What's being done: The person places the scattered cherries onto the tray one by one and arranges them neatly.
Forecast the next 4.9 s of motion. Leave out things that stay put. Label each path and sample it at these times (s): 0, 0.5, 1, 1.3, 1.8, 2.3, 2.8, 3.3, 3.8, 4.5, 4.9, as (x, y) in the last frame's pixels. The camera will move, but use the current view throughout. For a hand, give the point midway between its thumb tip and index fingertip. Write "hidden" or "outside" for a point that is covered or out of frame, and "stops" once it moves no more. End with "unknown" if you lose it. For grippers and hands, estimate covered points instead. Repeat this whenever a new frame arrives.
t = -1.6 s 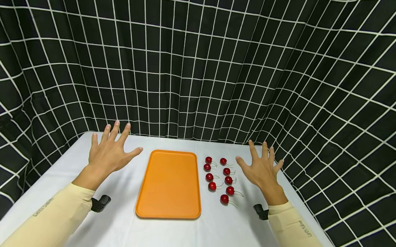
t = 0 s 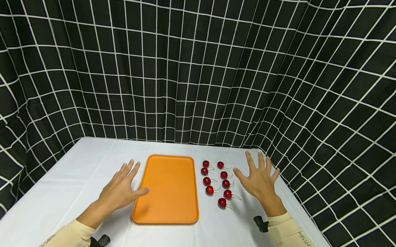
dark red cherry: (222, 202) (222, 202) (222, 202) (222, 202) (222, 202) (222, 202) (222, 202) (222, 202) (222, 203) (204, 178) (184, 162)
left hand: (147, 175) (148, 190) (148, 202) (147, 207) stops

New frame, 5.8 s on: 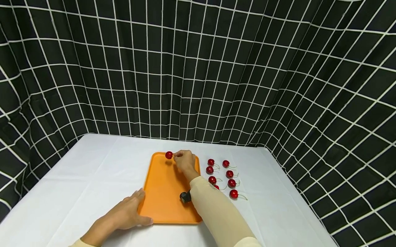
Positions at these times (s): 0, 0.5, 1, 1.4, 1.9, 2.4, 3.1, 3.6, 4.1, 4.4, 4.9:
dark red cherry: (169, 155) (164, 155) (159, 155) stops
right hand: (178, 157) (172, 157) (167, 156) (167, 156) (173, 151) (181, 145) (203, 151) (226, 159) (241, 167) (247, 175) (246, 186)

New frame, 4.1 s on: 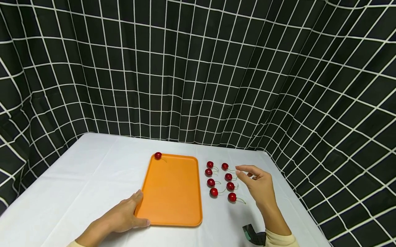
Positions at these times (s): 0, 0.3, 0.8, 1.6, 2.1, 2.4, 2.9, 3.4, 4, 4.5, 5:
bright red cherry: (232, 198) (232, 198) (232, 198) (232, 197) (235, 194) (240, 187) (237, 170) (216, 156) (197, 150) (183, 149) (176, 152)
right hand: (241, 170) (247, 177) (245, 189) (244, 198) (247, 196) (250, 189) (248, 170) (229, 156) (208, 151) (193, 150) (186, 153)

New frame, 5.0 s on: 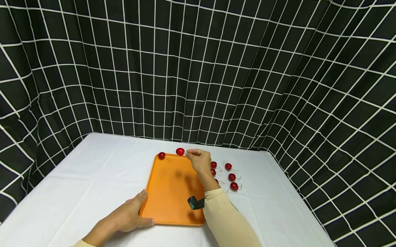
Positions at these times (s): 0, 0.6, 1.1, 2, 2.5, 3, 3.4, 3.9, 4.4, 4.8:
bright red cherry: (180, 152) (173, 156) (166, 159) (160, 161) stops
right hand: (190, 153) (182, 157) (174, 160) (169, 162) (169, 160) (182, 149) (193, 146) (223, 151) (243, 159) (250, 162)

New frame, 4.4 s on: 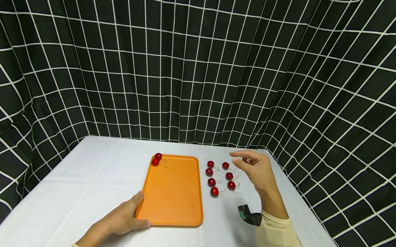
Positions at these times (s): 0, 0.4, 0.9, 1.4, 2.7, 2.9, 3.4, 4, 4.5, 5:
dark red cherry: (231, 185) (231, 185) (231, 185) (231, 185) (235, 170) (235, 162) (210, 149) (180, 147) (167, 151) (161, 160)
right hand: (236, 157) (244, 160) (244, 172) (240, 183) (243, 172) (244, 166) (220, 153) (188, 151) (176, 155) (168, 162)

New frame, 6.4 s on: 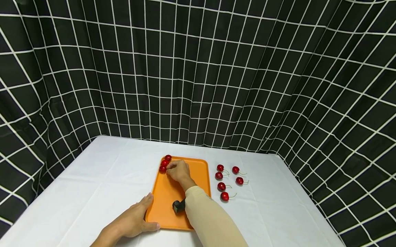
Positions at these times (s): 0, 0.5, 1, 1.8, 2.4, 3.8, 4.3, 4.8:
right hand: (170, 170) (170, 171) (171, 171) (188, 155) (222, 151) (252, 170) (250, 178) (248, 184)

